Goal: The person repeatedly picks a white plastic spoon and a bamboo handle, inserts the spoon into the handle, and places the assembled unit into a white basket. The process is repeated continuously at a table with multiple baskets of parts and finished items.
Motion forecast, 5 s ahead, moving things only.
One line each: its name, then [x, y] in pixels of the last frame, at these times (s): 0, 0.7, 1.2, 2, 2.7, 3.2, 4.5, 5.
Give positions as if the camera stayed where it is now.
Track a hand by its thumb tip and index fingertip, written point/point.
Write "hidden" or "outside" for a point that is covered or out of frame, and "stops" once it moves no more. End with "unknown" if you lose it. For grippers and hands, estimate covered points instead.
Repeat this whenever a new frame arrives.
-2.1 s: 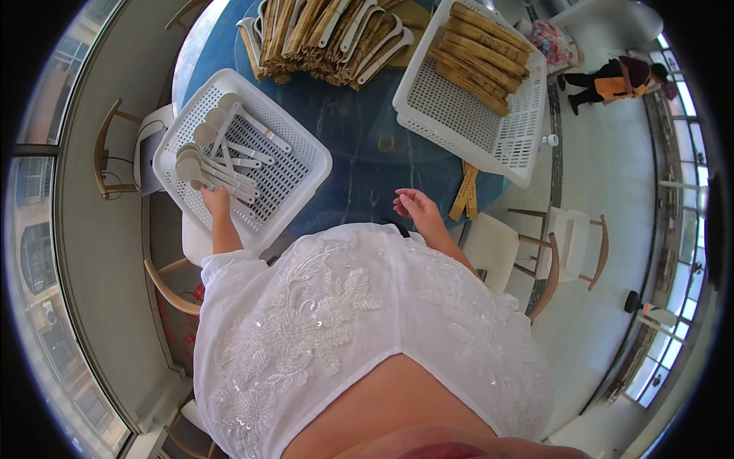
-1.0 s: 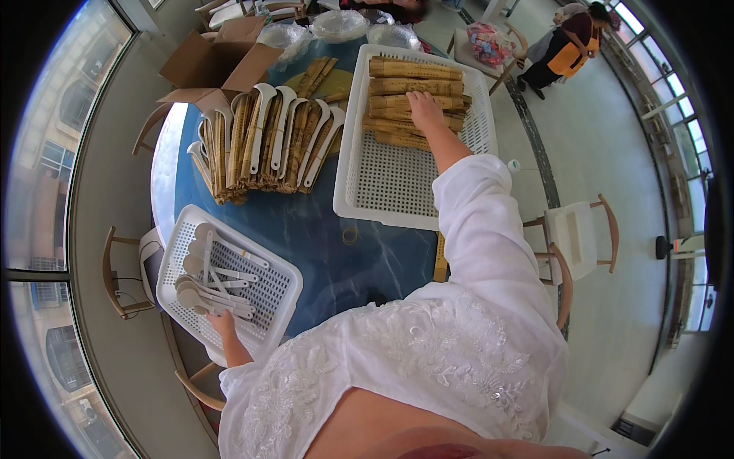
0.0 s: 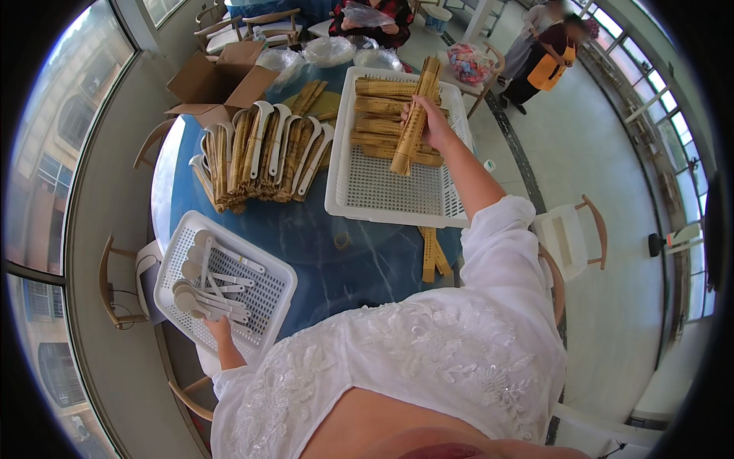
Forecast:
bundle of tan paper-wrapped chopsticks: [416, 116] [411, 247] [438, 263] [431, 255] [394, 251] [379, 252] [391, 243] [407, 253]
white plastic ladle: [208, 306] [211, 303] [192, 304] [450, 229] [419, 252] [453, 224] [455, 233] [443, 216]
left hand: [222, 313]/[204, 309] [225, 308]/[216, 305] [199, 301]/[201, 297] [418, 271]/[417, 247] [398, 258]/[396, 241] [373, 245]/[390, 249] [388, 255]/[406, 244] [404, 270]/[394, 233]
right hand: [416, 98]/[412, 101] [417, 204]/[383, 203] [445, 234]/[430, 221] [431, 234]/[414, 236] [422, 219]/[415, 237] [460, 192]/[446, 200] [430, 217]/[434, 201] [416, 187]/[405, 180]

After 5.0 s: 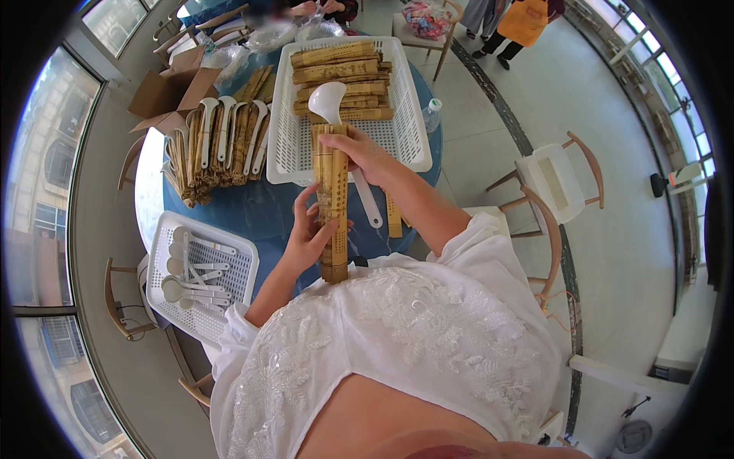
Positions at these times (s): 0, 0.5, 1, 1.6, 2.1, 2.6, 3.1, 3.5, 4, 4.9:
bundle of tan paper-wrapped chopsticks: [333, 203] [326, 207] [322, 211] [325, 208] [318, 210] [314, 210] [324, 212] [331, 205] [325, 213] [268, 171]
white plastic ladle: [350, 155] [344, 164] [338, 169] [353, 129] [326, 138] [314, 142] [310, 156] [329, 156] [319, 188] [269, 154]
left hand: [335, 221]/[319, 185] [324, 219]/[319, 207] [323, 227]/[314, 217] [328, 222]/[315, 216] [322, 224]/[313, 221] [325, 229]/[318, 229] [333, 232]/[326, 231] [335, 230]/[327, 230] [324, 231]/[317, 228] [288, 210]/[279, 200]
right hand: [323, 134]/[323, 132] [317, 135]/[315, 142] [307, 142]/[307, 147] [365, 89]/[346, 88] [327, 100]/[308, 104] [313, 99]/[291, 110] [286, 142]/[292, 145] [313, 155]/[313, 141] [307, 178]/[318, 138] [330, 172]/[332, 149]

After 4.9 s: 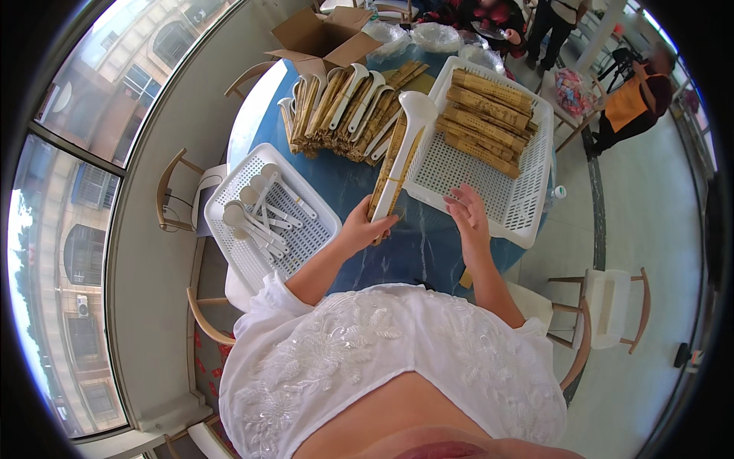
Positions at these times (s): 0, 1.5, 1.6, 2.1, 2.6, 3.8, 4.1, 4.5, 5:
bundle of tan paper-wrapped chopsticks: [393, 170] [303, 112] [303, 112] [303, 112] [303, 112] [303, 112] [303, 112] [303, 112] hidden
white plastic ladle: [401, 155] [297, 103] [297, 103] [297, 103] [297, 103] hidden hidden hidden hidden
left hand: [396, 217]/[389, 201] [319, 99]/[306, 101] [307, 100]/[299, 99] [249, 215]/[238, 214] [297, 124]/[286, 113] [277, 237]/[258, 236] [274, 242]/[257, 242] [268, 246]/[257, 243] [262, 248]/[256, 252]
right hand: [452, 206]/[461, 185] [457, 233]/[452, 229] [456, 233]/[451, 229] [441, 248]/[436, 245] [432, 253]/[428, 251] [475, 208]/[474, 194] [478, 190]/[482, 173] [475, 168]/[482, 152] [484, 165]/[488, 149]

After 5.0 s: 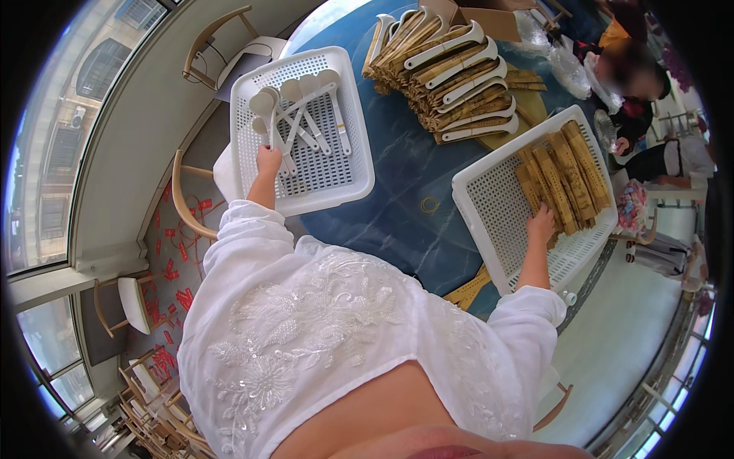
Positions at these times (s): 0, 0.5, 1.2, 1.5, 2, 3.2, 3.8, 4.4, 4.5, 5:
bundle of tan paper-wrapped chopsticks: [536, 204] [533, 207] [529, 211] [526, 215] [530, 234] [467, 282] [450, 297] [450, 319] [449, 308] [452, 310]
white plastic ladle: [271, 130] [271, 124] [309, 98] [325, 99] [453, 163] [472, 303] [519, 302] [519, 296] [522, 292] [526, 291]
left hand: [276, 147]/[268, 147] [268, 131]/[273, 144] [299, 124]/[306, 141] [314, 129]/[320, 146] [423, 185]/[428, 206] [452, 274]/[468, 238] [439, 281]/[455, 265] [437, 295]/[445, 281] stops
right hand: [531, 215]/[543, 205] [530, 220]/[543, 212] [514, 213]/[536, 208] [514, 212]/[528, 209] [535, 215]/[523, 209] [488, 282]/[460, 288] [567, 285]/[531, 282] [571, 272]/[536, 273] [576, 272]/[538, 268] [596, 275]/[556, 271]

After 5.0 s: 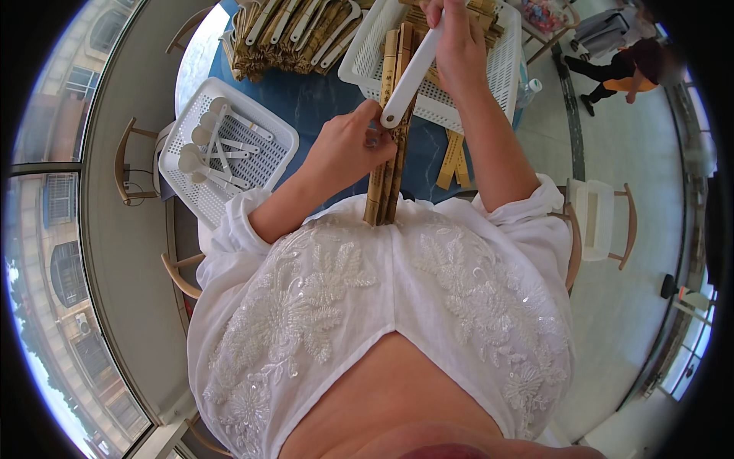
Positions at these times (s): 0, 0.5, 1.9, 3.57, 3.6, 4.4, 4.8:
bundle of tan paper-wrapped chopsticks: [390, 129] [387, 128] [394, 128] [397, 96] [395, 97] [247, 44] [243, 26]
white plastic ladle: [422, 55] [419, 55] [393, 50] [384, 69] [382, 70] [240, 26] [234, 16]
left hand: [386, 143]/[378, 123] [385, 141]/[377, 131] [386, 146]/[376, 140] [400, 157]/[382, 121] [404, 161]/[393, 131] [262, 72]/[255, 69] [242, 39]/[236, 43]
right hand: outside/[433, 27] outside/[423, 25] [373, 21]/[386, 13] [385, 58]/[383, 57] [386, 55]/[385, 54] [362, 93]/[356, 84] [390, 128]/[383, 126]

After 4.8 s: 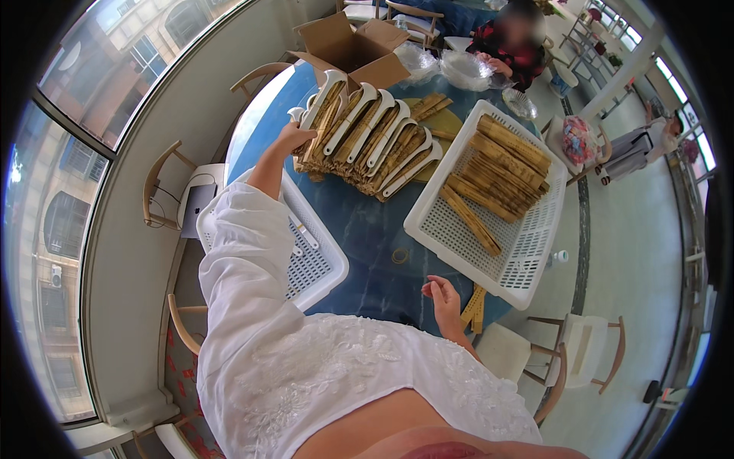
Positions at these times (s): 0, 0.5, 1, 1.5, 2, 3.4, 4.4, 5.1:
white plastic ladle: [317, 104] [330, 112] stops
bundle of tan paper-wrapped chopsticks: [470, 220] [470, 220] [470, 220] [470, 220] [470, 220] [479, 203] [455, 290] [450, 274]
white plastic ladle: [250, 252] [250, 252] [250, 252] [250, 252] [247, 250] [254, 216] [490, 312] [485, 315]
left hand: [316, 134]/[309, 132] [331, 119]/[322, 131] [298, 114]/[299, 122] [244, 227]/[236, 228] [263, 257]/[241, 250] [254, 231]/[261, 227] [471, 307]/[476, 286] [453, 317]/[456, 287]
right hand: [433, 284]/[427, 279] [434, 285]/[428, 282] [433, 290]/[426, 288] [422, 297]/[415, 294] [429, 297]/[422, 293] [481, 224]/[492, 219] [450, 318]/[485, 281] [456, 313]/[459, 286]

